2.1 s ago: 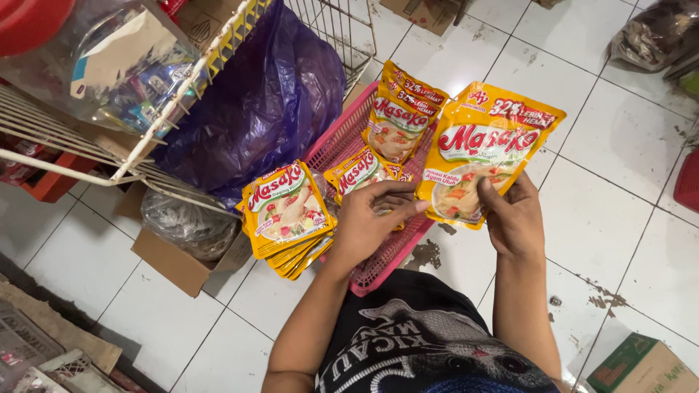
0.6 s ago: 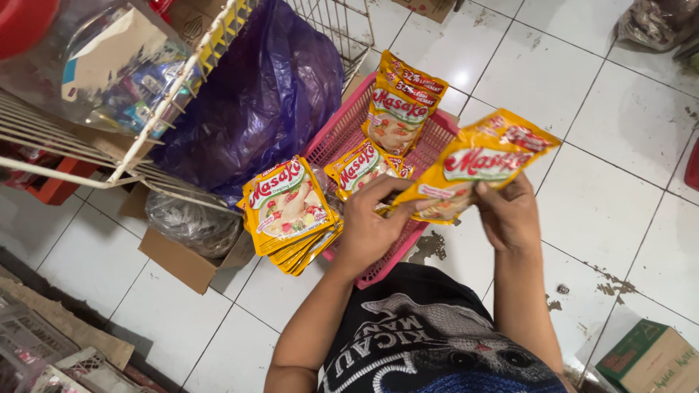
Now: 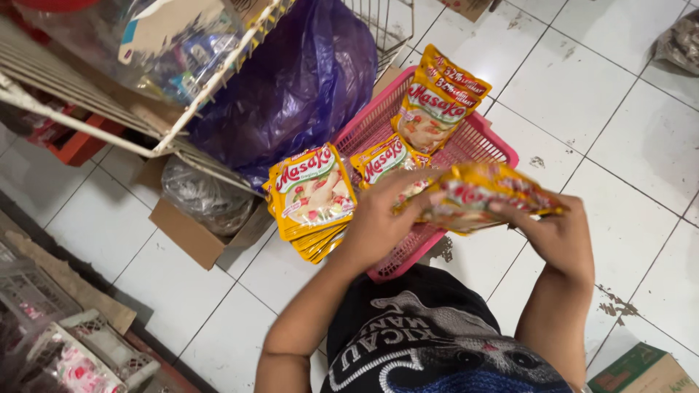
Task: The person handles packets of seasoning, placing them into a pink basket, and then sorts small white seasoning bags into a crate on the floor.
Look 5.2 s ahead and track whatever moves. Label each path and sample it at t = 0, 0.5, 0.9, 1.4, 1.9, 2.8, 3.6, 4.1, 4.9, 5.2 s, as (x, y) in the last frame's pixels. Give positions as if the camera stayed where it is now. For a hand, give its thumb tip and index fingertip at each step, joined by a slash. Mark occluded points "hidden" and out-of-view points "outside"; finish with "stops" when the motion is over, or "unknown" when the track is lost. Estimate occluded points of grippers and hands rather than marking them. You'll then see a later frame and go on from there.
large yellow Masako packet: (481, 199) (508, 146) (513, 160) (516, 130) (420, 123) (414, 118) stops
small yellow Masako packet: hidden hidden hidden hidden hidden hidden hidden (473, 165) (440, 205) (400, 215)
small yellow Masako packet: (384, 164) (384, 164) (395, 176) (426, 197) (423, 208) (421, 193) (414, 191) (407, 209) hidden hidden
left hand: (437, 196)/(438, 171) (429, 147)/(422, 127) (397, 175)/(386, 140) (415, 176)/(424, 176) (403, 203)/(419, 185) (403, 197)/(413, 177) (400, 198)/(413, 173) (397, 195)/(411, 154) (388, 173)/(395, 165) (385, 169)/(399, 162)
right hand: (498, 208)/(501, 196) (526, 157)/(530, 151) (529, 170)/(533, 167) (536, 143)/(538, 139) (438, 117)/(438, 112) (442, 133)/(459, 119) (453, 150)/(452, 128) (510, 157)/(495, 164) (477, 199)/(474, 198) (416, 214)/(409, 203)

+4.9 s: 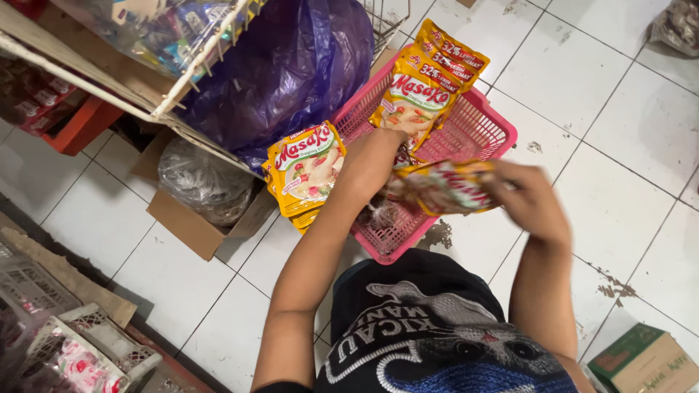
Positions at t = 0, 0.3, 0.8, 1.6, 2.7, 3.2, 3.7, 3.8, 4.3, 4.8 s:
large yellow Masako packet: (443, 66) (443, 66) (443, 66) (443, 66) (443, 66) (443, 66) (443, 66) (416, 30) (410, 49) (419, 49)
large yellow Masako packet: (454, 49) (454, 49) (454, 49) (454, 49) (454, 49) (454, 49) (454, 49) (430, 20) (418, 40) (428, 38)
small yellow Masako packet: hidden (399, 168) (404, 167) (458, 120) (466, 115) (459, 121) (447, 130) stops
small yellow Masako packet: (446, 187) (406, 197) (410, 195) (418, 199) (421, 193) (422, 195) (426, 199) stops
left hand: (393, 154)/(400, 147) (389, 151)/(404, 144) (400, 158)/(408, 140) (391, 192)/(406, 179) (400, 201)/(411, 175) (398, 198)/(411, 177) (401, 201)/(415, 182) (400, 202)/(414, 184) stops
right hand: (484, 179)/(480, 178) (422, 195)/(415, 184) (419, 177)/(422, 163) (495, 117)/(497, 110) (485, 120)/(495, 111) (475, 128)/(488, 107) (417, 89)/(441, 50) (424, 86)/(442, 50) (422, 76)/(435, 54) (426, 65)/(438, 55)

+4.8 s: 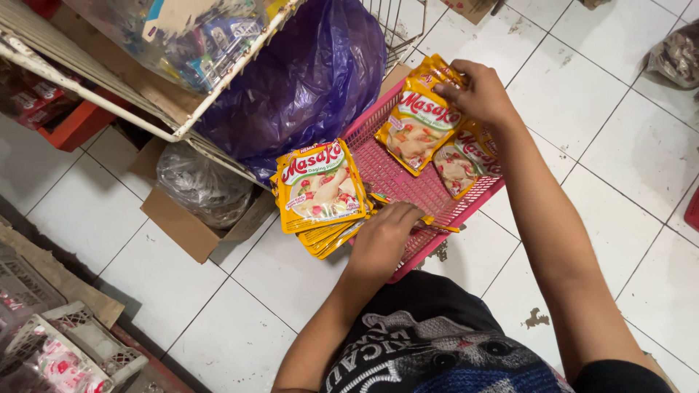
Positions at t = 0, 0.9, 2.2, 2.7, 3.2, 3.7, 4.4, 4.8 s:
large yellow Masako packet: (421, 123) (403, 142) stops
large yellow Masako packet: (435, 80) (428, 90) (438, 99) stops
large yellow Masako packet: (442, 68) (442, 67) (455, 81) stops
small yellow Masako packet: (465, 159) (465, 159) (454, 145) (460, 155) (468, 159) (466, 158) (480, 151) (482, 155)
small yellow Masako packet: (435, 226) (434, 222) (436, 211) (444, 209) (444, 212) (447, 205) stops
left hand: (405, 230)/(420, 213) (405, 236)/(421, 209) (411, 218)/(422, 197) (421, 213)/(435, 191) (415, 216)/(433, 194) (424, 206)/(437, 178) stops
right hand: (436, 89)/(448, 81) (437, 110)/(453, 86) (464, 154)/(479, 127) (475, 171)/(495, 156) (488, 174)/(507, 158) (495, 167)/(494, 132) (477, 159)/(490, 139) (481, 164)/(504, 135)

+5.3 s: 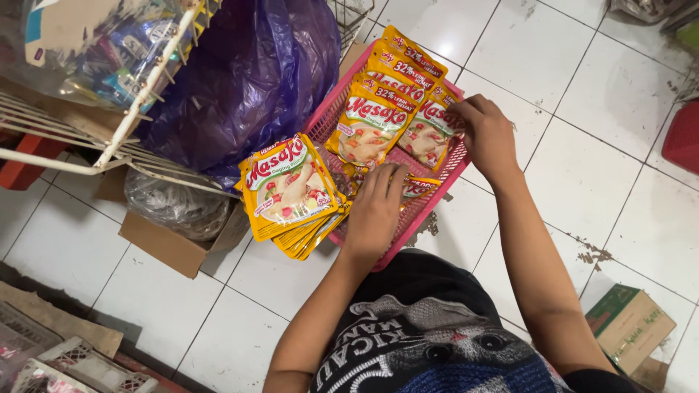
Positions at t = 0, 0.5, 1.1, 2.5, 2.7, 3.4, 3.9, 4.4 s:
small yellow Masako packet: (431, 130) (434, 131) (433, 130) (437, 126) (430, 126) (497, 100) (519, 116) (485, 107)
small yellow Masako packet: (416, 188) (417, 188) (415, 188) (413, 188) (414, 189) (417, 182) (388, 178) (388, 178)
left hand: (397, 195)/(403, 164) (398, 195)/(403, 164) (394, 196)/(402, 164) (400, 191)/(401, 166) (397, 194)/(401, 171) (413, 188)/(403, 147) (413, 111)/(438, 69) (393, 108)/(406, 63)
right hand: (463, 121)/(452, 105) (459, 136)/(451, 119) (448, 144)/(445, 111) (419, 168)/(401, 142) (422, 154)/(416, 134) (528, 104)/(534, 113) (555, 115)/(556, 121) (524, 107)/(527, 109)

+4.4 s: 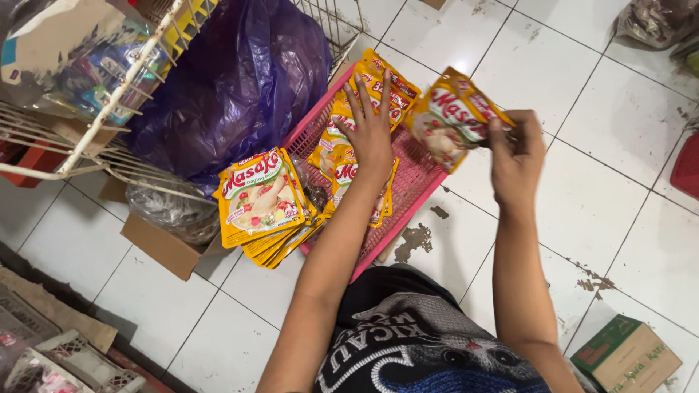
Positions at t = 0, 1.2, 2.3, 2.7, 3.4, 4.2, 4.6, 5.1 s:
small yellow Masako packet: (457, 119) (496, 108) (486, 164) (433, 134) (419, 126) (422, 121) (397, 122) (374, 129)
left hand: (376, 116)/(386, 73) (447, 178)/(400, 96) (430, 165)/(425, 149) (400, 145)/(389, 85) (405, 143)/(392, 104) (430, 175)/(424, 135) (414, 176)/(405, 146) (334, 173)/(339, 140)
right hand: (493, 120)/(497, 123) (529, 110)/(526, 116) (466, 167)/(470, 143) (451, 134)/(449, 110) (436, 122)/(441, 102) (434, 95)/(450, 99) (450, 96)/(456, 91) (368, 185)/(378, 149)

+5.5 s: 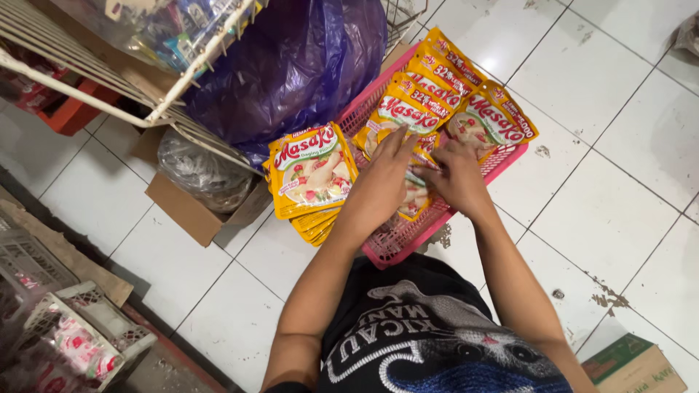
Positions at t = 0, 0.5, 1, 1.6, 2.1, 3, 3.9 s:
small yellow Masako packet: (413, 180) (505, 135) (471, 132) (473, 129) (469, 130) (471, 128) (475, 125)
left hand: (400, 179)/(411, 134) (416, 164)/(419, 135) (416, 168)/(420, 151) (422, 178)/(422, 153) (419, 168)/(420, 156) (424, 170)/(420, 156) (453, 169)/(446, 125)
right hand: (418, 174)/(432, 163) (521, 137)/(539, 155) (481, 132)/(482, 120) (471, 134)/(477, 114) (479, 132)/(475, 115) (453, 151)/(460, 116) (495, 124)/(501, 128)

